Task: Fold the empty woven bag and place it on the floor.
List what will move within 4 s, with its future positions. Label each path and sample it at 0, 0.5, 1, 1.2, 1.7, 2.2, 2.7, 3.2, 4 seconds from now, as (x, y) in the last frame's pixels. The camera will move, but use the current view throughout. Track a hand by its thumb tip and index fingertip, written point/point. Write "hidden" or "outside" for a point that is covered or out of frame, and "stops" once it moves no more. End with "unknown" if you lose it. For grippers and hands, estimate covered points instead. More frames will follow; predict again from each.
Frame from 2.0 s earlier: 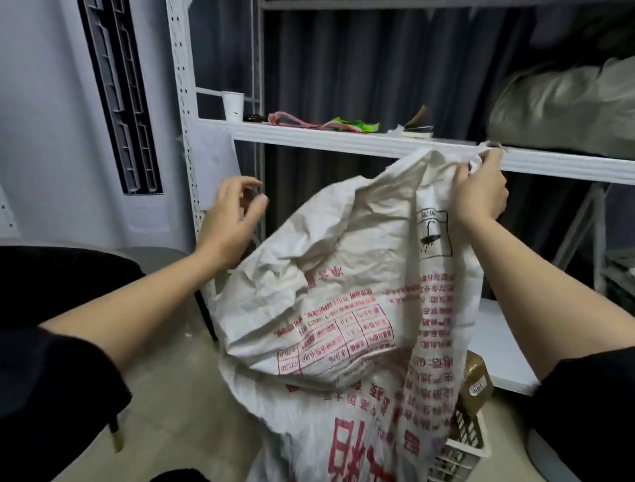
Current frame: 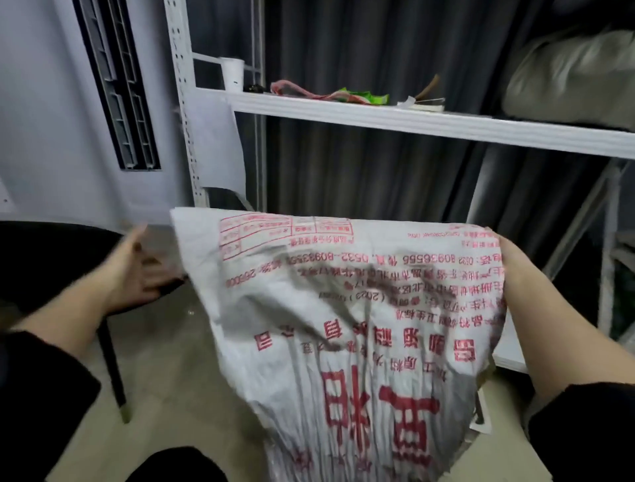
white woven bag with red and blue print: (362, 343) (419, 363) (410, 323) (352, 331) (315, 351) (302, 307) (303, 314) (312, 299) (325, 311)
left hand: (158, 224)/(180, 248) (277, 311)/(274, 317) (291, 282)/(298, 282) (264, 245)/(273, 251) (182, 215)/(176, 235) (163, 207)/(151, 210) (207, 210)/(203, 203) (200, 178)/(190, 163) (221, 187)/(224, 173)
right hand: (469, 230)/(464, 240) (469, 247)/(493, 243) (560, 159)/(485, 173) (472, 238)/(440, 261) (501, 244)/(501, 260) (476, 223)/(480, 220) (420, 227)/(433, 236) (460, 204)/(471, 197) (448, 194)/(457, 198)

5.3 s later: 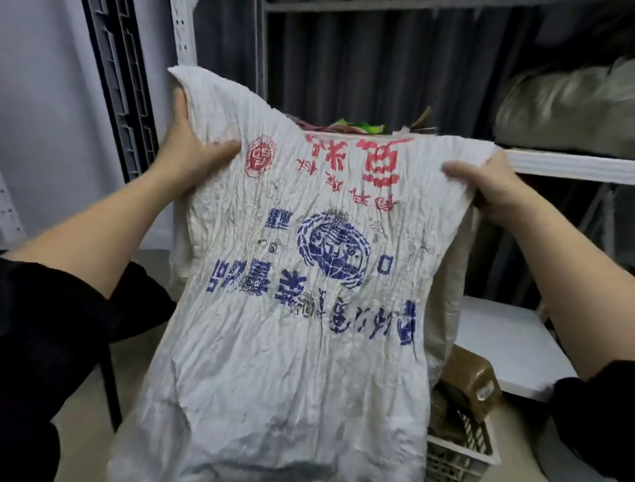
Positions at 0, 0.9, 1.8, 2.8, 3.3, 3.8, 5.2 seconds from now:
white woven bag with red and blue print: (303, 288) (331, 301) (300, 258) (323, 304) (343, 293) (333, 314) (303, 348)
left hand: (242, 140)/(186, 81) (318, 176)/(287, 124) (266, 147)/(243, 132) (273, 202)/(289, 224) (304, 275)/(305, 268) (298, 254)/(298, 255) (260, 259)/(265, 251)
right hand: (438, 164)/(454, 157) (353, 154)/(369, 158) (280, 387)/(280, 339) (373, 243)/(367, 246) unknown

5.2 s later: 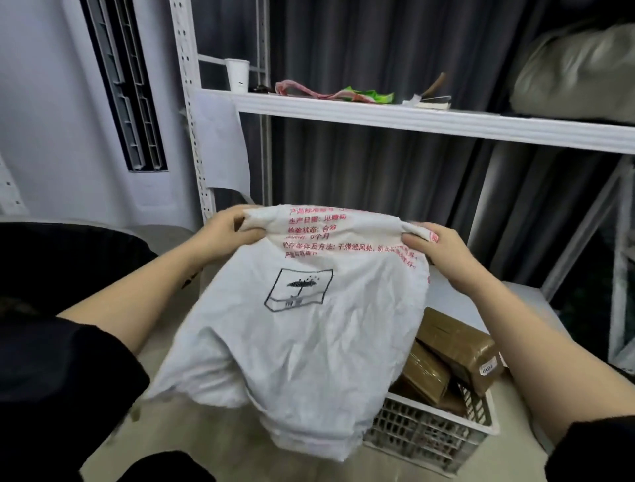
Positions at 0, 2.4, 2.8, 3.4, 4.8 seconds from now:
white woven bag with red and blue print: (308, 323) (241, 388) (255, 398) (262, 400) (248, 388)
right hand: (400, 236)/(401, 240) (267, 328)/(275, 331) (281, 337)/(289, 343) (250, 378)/(262, 354) (267, 390)/(267, 376)

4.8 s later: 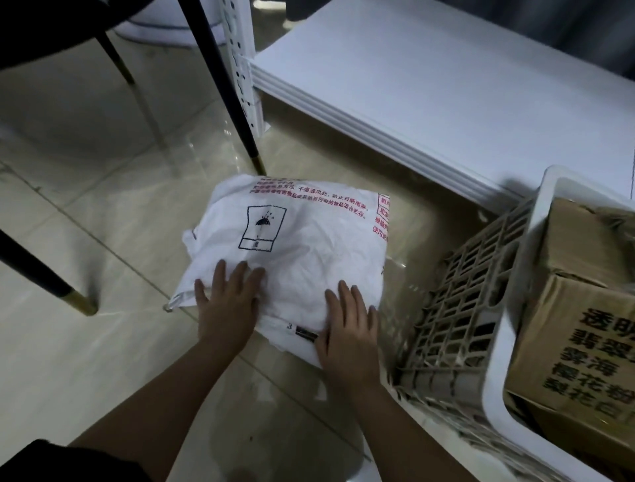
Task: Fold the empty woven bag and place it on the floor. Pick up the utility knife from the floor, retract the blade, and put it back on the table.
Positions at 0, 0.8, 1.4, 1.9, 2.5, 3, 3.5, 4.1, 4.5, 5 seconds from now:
white woven bag with red and blue print: (288, 256) (281, 247) (269, 205) stops
left hand: (254, 309)/(254, 280) (266, 288)/(253, 257) (531, 313)/(481, 314) unknown
right hand: (324, 333)/(326, 300) (314, 308)/(326, 274) outside/(562, 391) unknown

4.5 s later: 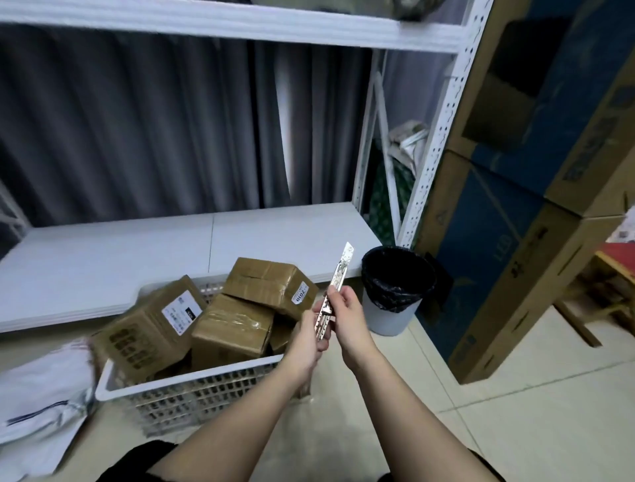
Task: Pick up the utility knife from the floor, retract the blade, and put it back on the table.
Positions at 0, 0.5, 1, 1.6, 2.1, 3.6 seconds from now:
silver metal utility knife: (334, 290) (317, 295) (298, 292) (309, 281) (330, 262) (325, 256)
left hand: (313, 312)/(329, 324) (296, 300)/(320, 327) (283, 299)/(303, 314) (310, 308)/(319, 310) (328, 283)/(331, 290) (333, 265)/(339, 264)
right hand: (327, 288)/(327, 298) (306, 296)/(304, 286) (285, 306)/(283, 291) (304, 284)/(302, 291) (320, 272)/(316, 279) (332, 267)/(332, 265)

